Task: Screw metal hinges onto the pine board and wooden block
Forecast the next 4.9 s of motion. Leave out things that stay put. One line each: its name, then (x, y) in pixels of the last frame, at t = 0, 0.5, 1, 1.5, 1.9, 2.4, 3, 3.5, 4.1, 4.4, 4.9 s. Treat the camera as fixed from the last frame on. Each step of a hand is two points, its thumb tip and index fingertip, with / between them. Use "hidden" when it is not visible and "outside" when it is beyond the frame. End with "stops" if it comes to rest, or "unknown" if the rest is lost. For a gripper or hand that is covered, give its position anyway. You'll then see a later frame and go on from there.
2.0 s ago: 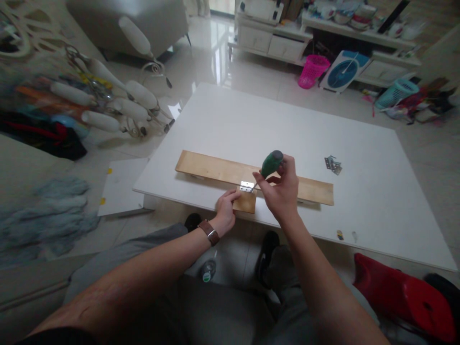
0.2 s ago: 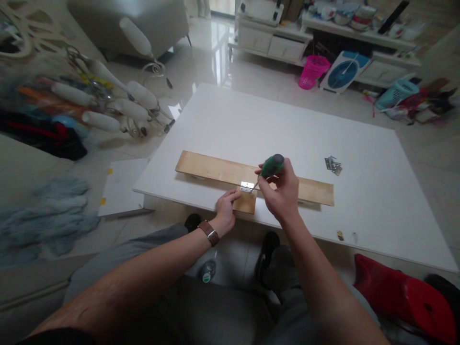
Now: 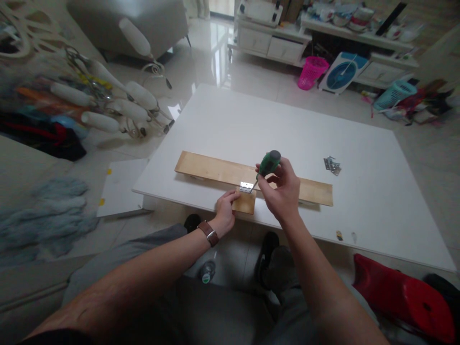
right hand: (259, 177)/(264, 159) (258, 175)/(264, 162) (256, 172)/(267, 162) (257, 175)/(268, 157) (258, 175)/(267, 155) (259, 175)/(266, 160) (255, 172)/(266, 163) (257, 178)/(264, 158) (256, 179)/(258, 169) (254, 177)/(261, 170) (256, 178)/(259, 166)

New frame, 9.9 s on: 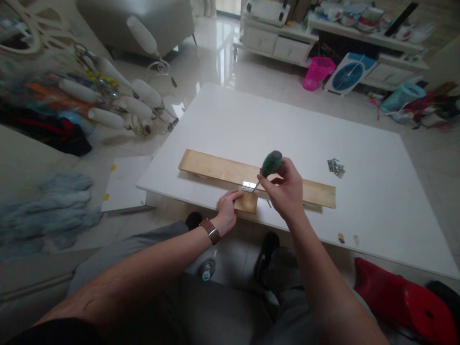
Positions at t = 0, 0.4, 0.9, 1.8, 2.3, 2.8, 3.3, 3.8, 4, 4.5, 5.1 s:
green-handled screwdriver: (269, 167) (272, 168) (274, 169) (269, 166) (269, 166) (270, 167) (269, 168) (269, 169) (274, 166) (282, 173) (277, 181)
left hand: (243, 193)/(241, 189) (242, 193)/(242, 189) (243, 193)/(242, 189) (242, 193)/(242, 190) (243, 193)/(242, 189) (243, 193)/(242, 190) (243, 193)/(242, 190) (243, 193)/(242, 190) (242, 193)/(242, 190) (240, 194)/(240, 192) (236, 193)/(232, 185)
right hand: (260, 177)/(265, 165) (262, 180)/(263, 167) (261, 176)/(264, 167) (260, 178)/(264, 164) (260, 178)/(263, 164) (259, 175)/(264, 167) (257, 176)/(268, 168) (256, 175)/(269, 170) (262, 173)/(272, 167) (273, 179)/(279, 174) (270, 185)/(274, 184)

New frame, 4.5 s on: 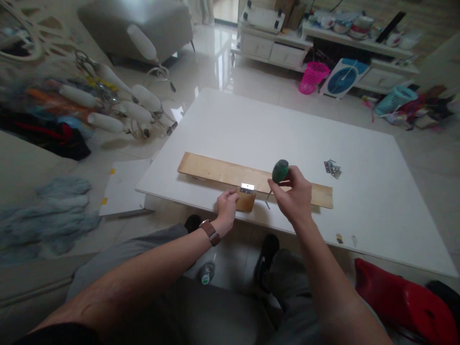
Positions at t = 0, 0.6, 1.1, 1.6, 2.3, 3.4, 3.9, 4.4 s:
green-handled screwdriver: (279, 174) (274, 182) (278, 179) (290, 173) (297, 171) (309, 175) (338, 199) (430, 281)
small metal screw: (268, 205) (268, 205) (268, 205) (262, 205) (255, 205) (260, 207) hidden hidden
left hand: (239, 196)/(239, 194) (234, 194)/(230, 187) (242, 199)/(242, 191) (253, 210)/(257, 200) (261, 206)/(266, 199) (266, 207)/(265, 212) (227, 159)/(231, 179) (83, 247)/(120, 275)
right hand: (271, 180)/(276, 176) (268, 187)/(271, 185) (271, 184)/(276, 182) (279, 177)/(287, 176) (284, 171)/(292, 167) (290, 173)/(304, 171) (337, 182)/(340, 194) (458, 258)/(445, 281)

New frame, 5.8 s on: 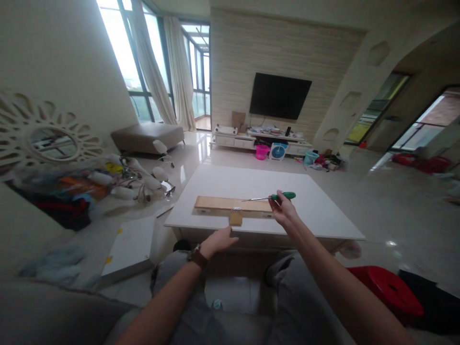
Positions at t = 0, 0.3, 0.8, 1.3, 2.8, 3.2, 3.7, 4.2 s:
green-handled screwdriver: (277, 197) (261, 195) (260, 192) (256, 192) (245, 191) stops
left hand: (237, 241)/(231, 236) (236, 220)/(233, 218) (230, 222)/(230, 224) (234, 222)/(232, 221) stops
right hand: (277, 186)/(280, 193) (261, 185)/(264, 192) (257, 184)/(262, 190) (251, 188)/(258, 188) (238, 191)/(244, 193) (236, 193)/(242, 193) stops

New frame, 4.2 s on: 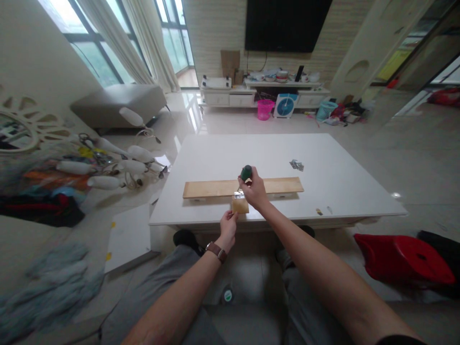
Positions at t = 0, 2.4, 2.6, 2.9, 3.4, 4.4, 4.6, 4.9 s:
right hand: (238, 179)/(242, 173) (227, 185)/(239, 180) (231, 185)/(239, 180) (236, 181)/(242, 177) (239, 178)/(245, 175) (237, 181)/(241, 176) stops

